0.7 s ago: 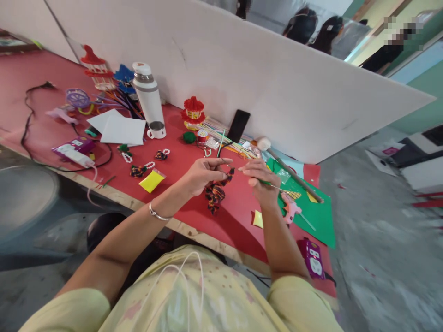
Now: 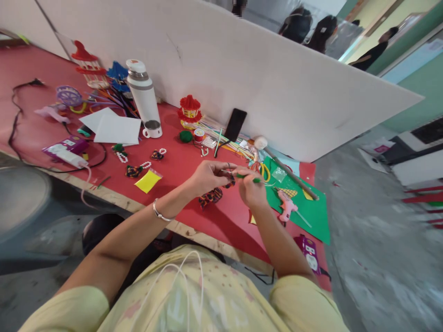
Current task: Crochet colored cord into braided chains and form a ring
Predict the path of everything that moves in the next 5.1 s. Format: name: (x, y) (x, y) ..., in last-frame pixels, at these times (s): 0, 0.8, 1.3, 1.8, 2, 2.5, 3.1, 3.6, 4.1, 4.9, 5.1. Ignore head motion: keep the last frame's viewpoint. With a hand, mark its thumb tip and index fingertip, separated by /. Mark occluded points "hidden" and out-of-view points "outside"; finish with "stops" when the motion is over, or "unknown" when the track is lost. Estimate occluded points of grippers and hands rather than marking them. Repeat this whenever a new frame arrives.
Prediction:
green-handled crochet hook: (252, 179) (261, 175) (252, 181) (256, 180) (253, 177) (252, 189) (245, 195) (254, 192) (266, 184) stops
left hand: (234, 182)/(239, 170) (227, 181)/(231, 171) (227, 177)/(229, 167) (223, 180)/(226, 175) (227, 183)/(231, 178) (232, 175)/(231, 158) (230, 179)/(229, 161) (229, 177)/(230, 163) (227, 181)/(232, 164) (227, 184)/(233, 170) (229, 183)/(233, 170)
right hand: (250, 174)/(237, 173) (244, 178)/(240, 176) (232, 182)/(230, 177) (238, 181)/(234, 179) (251, 178)/(238, 176) (235, 181)/(235, 174) (230, 189)/(229, 182) (233, 193)/(231, 182) (246, 188)/(242, 179) (249, 186)/(245, 181) (249, 186)/(245, 181)

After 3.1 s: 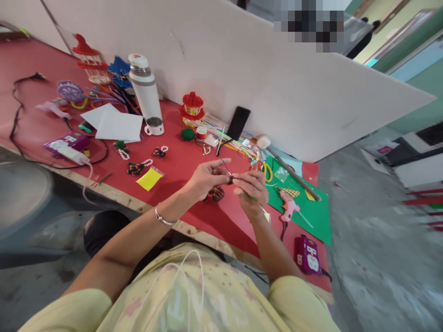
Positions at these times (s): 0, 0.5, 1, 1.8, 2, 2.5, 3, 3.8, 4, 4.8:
green-handled crochet hook: (248, 195) (258, 192) (270, 184) (270, 184) (271, 185) (272, 192) (259, 187) (270, 180) (270, 180) (255, 174)
left hand: (233, 179)/(232, 160) (232, 176)/(233, 162) (230, 181)/(235, 163) (230, 184)/(236, 169) (232, 183)/(236, 169) (229, 184)/(238, 173) (236, 179)/(240, 164) (228, 181)/(236, 166) (226, 185)/(234, 171) (235, 173)/(235, 164)
right hand: (233, 189)/(232, 181) (237, 193)/(235, 182) (249, 188)/(246, 179) (253, 186)/(249, 181) (252, 186)/(249, 181) (250, 198)/(248, 190) (252, 182)/(245, 178) (251, 187)/(248, 175) (254, 189)/(250, 178) (256, 173)/(247, 170)

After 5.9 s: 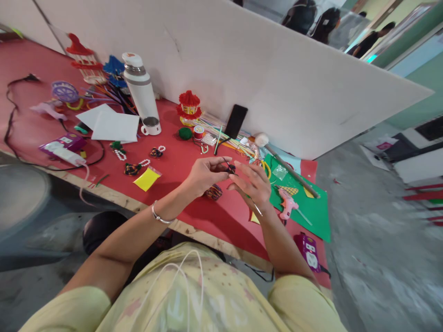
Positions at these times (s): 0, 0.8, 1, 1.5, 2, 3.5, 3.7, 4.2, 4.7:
green-handled crochet hook: (248, 196) (260, 187) (253, 190) (255, 190) (261, 186) (261, 182) (266, 184) (263, 187) (263, 190)
left hand: (233, 175)/(233, 160) (222, 176)/(228, 165) (227, 179)/(232, 166) (231, 180)/(235, 167) (228, 181)/(233, 165) (229, 184)/(235, 172) (229, 180)/(234, 170) (232, 178)/(227, 185) (230, 174)/(231, 179)
right hand: (231, 185)/(231, 176) (238, 188)/(235, 180) (235, 188)/(233, 179) (240, 186)/(239, 177) (241, 183)/(238, 181) (245, 176)/(243, 175) (248, 176)/(245, 176) (249, 184)/(243, 180) (248, 189)/(239, 188)

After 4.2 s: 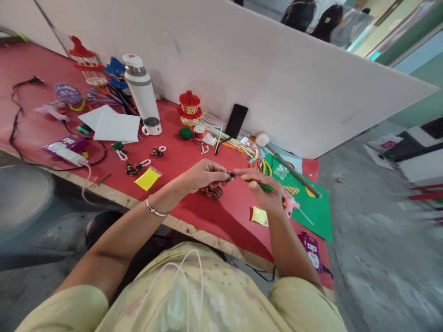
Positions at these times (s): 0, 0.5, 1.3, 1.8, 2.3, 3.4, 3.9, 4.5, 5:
green-handled crochet hook: (262, 186) (262, 189) (260, 192) (253, 190) (245, 186) (250, 190) (247, 184) (267, 163) (277, 166)
multicolored cord with crocheted chain: (230, 175) (229, 176) (231, 173) (232, 171) (232, 174) (224, 172) (227, 169) (231, 141) (230, 150)
left hand: (232, 177)/(227, 185) (229, 173)/(230, 178) (232, 174)/(229, 178) (232, 176)/(233, 160) (235, 172)/(235, 159) (227, 176)/(228, 168) (233, 171)/(233, 165) (230, 133)/(240, 138) (239, 141)/(241, 120)
right hand: (248, 183)/(241, 179) (247, 188)/(238, 187) (248, 188)/(238, 188) (241, 181)/(236, 175) (235, 179)/(232, 171) (235, 189)/(229, 181) (234, 178)/(230, 170) (258, 154)/(245, 147) (258, 145)/(241, 140)

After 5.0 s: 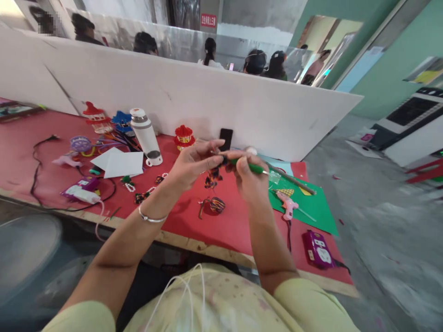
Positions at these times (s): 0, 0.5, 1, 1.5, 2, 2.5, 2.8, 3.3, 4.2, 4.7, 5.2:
green-handled crochet hook: (253, 168) (229, 196) (234, 200) (235, 202) (233, 197) (231, 195) (238, 198) (245, 194) (247, 194) (234, 199) (240, 195)
multicolored cord with crocheted chain: (221, 163) (209, 190) (216, 191) (218, 189) (219, 184) (219, 183) (217, 185) (219, 190) (216, 192) (222, 188) (224, 187)
left hand: (225, 156)/(225, 142) (209, 191)/(211, 173) (217, 192)/(213, 173) (218, 187)/(215, 173) (217, 182)/(210, 168) (219, 180)/(217, 171) (216, 183)/(216, 174) (218, 188)/(222, 179) (215, 190)/(220, 182) (223, 186)/(222, 177) (222, 183)/(220, 175)
right hand: (238, 156)/(227, 155) (215, 192)/(212, 187) (221, 194)/(218, 191) (224, 197)/(222, 191) (226, 191)/(224, 186) (221, 191)/(221, 185) (226, 195)/(226, 187) (231, 197)/(228, 190) (233, 193)/(230, 191) (226, 192)/(226, 188) (231, 189)/(228, 187)

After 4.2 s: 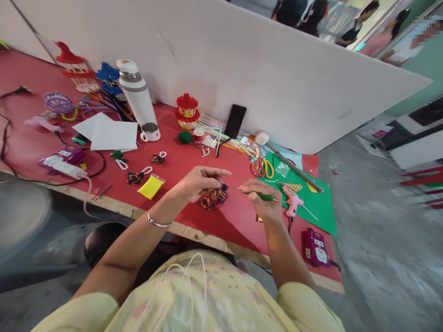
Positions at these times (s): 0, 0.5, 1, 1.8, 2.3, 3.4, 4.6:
green-handled crochet hook: (264, 196) (246, 199) (252, 194) (265, 200) (271, 195) (266, 186) (270, 198)
multicolored cord with crocheted chain: (224, 188) (231, 183) (234, 182) (228, 186) (228, 192) stops
left hand: (223, 186)/(230, 176) (234, 182)/(231, 168) (234, 180)/(231, 167) (232, 183)/(232, 170) (232, 192)/(239, 180) (233, 191)/(238, 176) (229, 193)/(235, 185)
right hand: (246, 193)/(242, 190) (236, 190)/(236, 185) (242, 185)/(238, 182) (244, 198)/(244, 189) (253, 198)/(248, 194) (254, 188)/(248, 187) (250, 197)/(245, 198)

